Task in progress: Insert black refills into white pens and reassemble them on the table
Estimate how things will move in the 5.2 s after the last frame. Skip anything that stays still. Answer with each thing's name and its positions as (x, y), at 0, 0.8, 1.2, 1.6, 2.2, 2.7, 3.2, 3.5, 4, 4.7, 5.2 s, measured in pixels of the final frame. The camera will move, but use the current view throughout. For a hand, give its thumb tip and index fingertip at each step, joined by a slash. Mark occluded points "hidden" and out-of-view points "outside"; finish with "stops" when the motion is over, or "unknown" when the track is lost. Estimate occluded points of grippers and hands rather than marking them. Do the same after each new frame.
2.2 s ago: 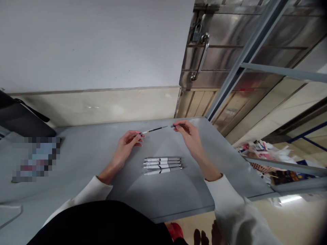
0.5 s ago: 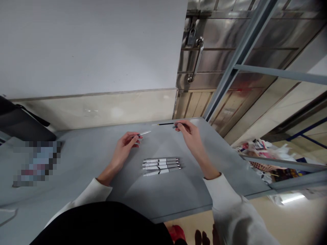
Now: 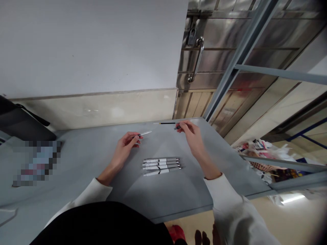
clear and black pen: (144, 133) (144, 134) (144, 134) (144, 134) (146, 137) (146, 138) (145, 136) (145, 136) (153, 137) stops
black ink refill: (166, 123) (169, 125) (169, 126) (166, 128) (157, 135) (155, 135) (155, 133) (155, 133) hidden hidden hidden
dark pen grip section: (178, 128) (183, 129) (182, 130) (181, 132) (169, 138) (169, 136) (175, 128) (174, 128) (166, 134) hidden hidden
left hand: (140, 136)/(139, 136) (139, 136)/(140, 136) (141, 136)/(140, 136) (141, 136)/(140, 137) (143, 138)/(144, 139) (143, 139)/(144, 139) (142, 137)/(142, 138) (142, 138)/(142, 139) (145, 140)/(145, 142) stops
right hand: (180, 122)/(178, 126) (185, 120)/(182, 129) (184, 121)/(181, 130) (181, 123)/(178, 131) (169, 129)/(169, 138) (170, 127)/(167, 135) (174, 129)/(171, 127) (173, 130)/(169, 128) (163, 136)/(163, 134) stops

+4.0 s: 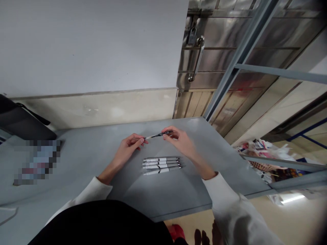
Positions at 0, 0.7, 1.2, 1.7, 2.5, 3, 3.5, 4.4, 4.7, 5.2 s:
clear and black pen: (153, 136) (153, 138) (154, 138) (154, 139) (154, 138) (152, 138) (150, 137) (162, 129) (169, 129) (171, 128)
left hand: (145, 139)/(144, 141) (146, 140)/(145, 140) (146, 140)/(146, 141) (146, 140)/(146, 141) (146, 140)/(145, 142) (145, 140)/(145, 140) (140, 134)/(142, 136) stops
right hand: (163, 135)/(163, 134) (165, 132)/(161, 135) (164, 134)/(161, 134) (164, 134)/(161, 135) (162, 135)/(160, 135) (162, 135)/(159, 135) (158, 134)/(155, 136) (166, 107)/(163, 118) (178, 108)/(175, 117) (181, 108)/(178, 115)

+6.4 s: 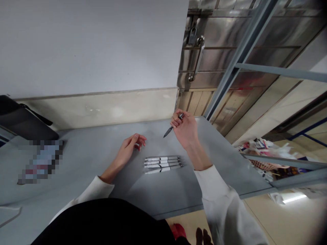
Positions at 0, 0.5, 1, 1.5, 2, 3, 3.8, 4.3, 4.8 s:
clear and black pen: (173, 125) (173, 124) (149, 135) (156, 140) (157, 154) (160, 154) (160, 154) (157, 155) (159, 152)
left hand: (140, 134)/(146, 141) (140, 134)/(146, 140) (145, 138)/(146, 135) (148, 142)/(149, 143) (149, 155)/(151, 155) (145, 151)/(148, 150) (141, 148)/(142, 143) (140, 150)/(141, 143) (140, 148)/(140, 140)
right hand: (183, 110)/(180, 113) (180, 108)/(179, 116) (150, 137)/(151, 136) (161, 136)/(161, 141) (162, 153)/(162, 155) (168, 133)/(168, 139) (178, 139)/(176, 144) (172, 147)/(166, 145) (173, 142)/(168, 140)

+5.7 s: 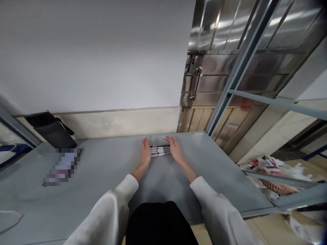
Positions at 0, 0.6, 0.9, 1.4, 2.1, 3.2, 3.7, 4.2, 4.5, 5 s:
left hand: (146, 141)/(147, 138) (140, 144)/(144, 145) (140, 151)/(141, 155) (141, 153)/(143, 157) (145, 155)/(149, 159) (149, 155)/(152, 153) (150, 157)/(153, 155) (150, 158)/(153, 155) (151, 159)/(154, 156) (156, 151)/(158, 149)
right hand: (169, 137)/(165, 138) (178, 136)/(174, 137) (179, 139)/(175, 139) (176, 140)/(172, 140) (178, 140)/(174, 141) (178, 140)/(174, 141) (178, 140)/(173, 141) (168, 156)/(167, 156) (168, 156)/(168, 157) (167, 149)/(167, 150)

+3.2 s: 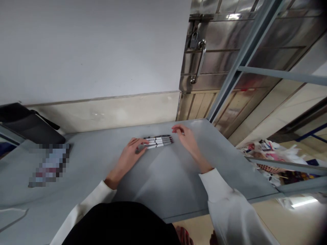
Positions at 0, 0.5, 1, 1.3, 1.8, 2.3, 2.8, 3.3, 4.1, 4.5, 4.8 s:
white pen with gray grip: (157, 146) (156, 146) (156, 148) (157, 148) (158, 142) (158, 138) (157, 139) (156, 140) stops
left hand: (146, 147)/(149, 144) (147, 149)/(150, 146) (147, 150)/(150, 147) (148, 150)/(151, 147) (154, 142)/(156, 140) (154, 139)/(156, 138) (151, 139)/(150, 141) (151, 142)/(151, 143) (150, 144)/(151, 146) (148, 144)/(150, 147) (146, 142)/(146, 149)
right hand: (177, 129)/(173, 130) (177, 129)/(172, 130) (166, 146)/(165, 146) (166, 147)/(166, 148) (165, 139)/(165, 140) (167, 134)/(167, 141) (164, 136)/(166, 145) (162, 139)/(161, 142) (161, 144)/(161, 141) (161, 143)/(160, 141) (163, 139)/(162, 138)

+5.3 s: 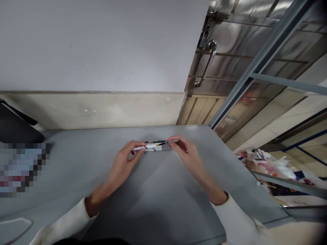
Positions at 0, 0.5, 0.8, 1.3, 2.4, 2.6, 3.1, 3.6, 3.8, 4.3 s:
white pen with gray grip: (150, 146) (149, 146) (145, 145) (143, 145) (141, 143) (142, 144) (143, 145) stops
black ink refill: hidden (161, 142) (161, 143) (160, 143) (169, 137) (169, 133) (167, 134) (168, 133) (168, 134) (170, 136)
gray pen grip section: (173, 141) (175, 141) (179, 139) (183, 139) hidden hidden hidden hidden hidden hidden
right hand: (169, 143)/(167, 142) (173, 140)/(170, 140) (177, 138)/(174, 139) (180, 136)/(177, 138) (184, 134)/(179, 143) (182, 135)/(178, 138) (181, 136)/(177, 135) (181, 136)/(178, 137) (183, 135)/(178, 139) (187, 133)/(180, 146)

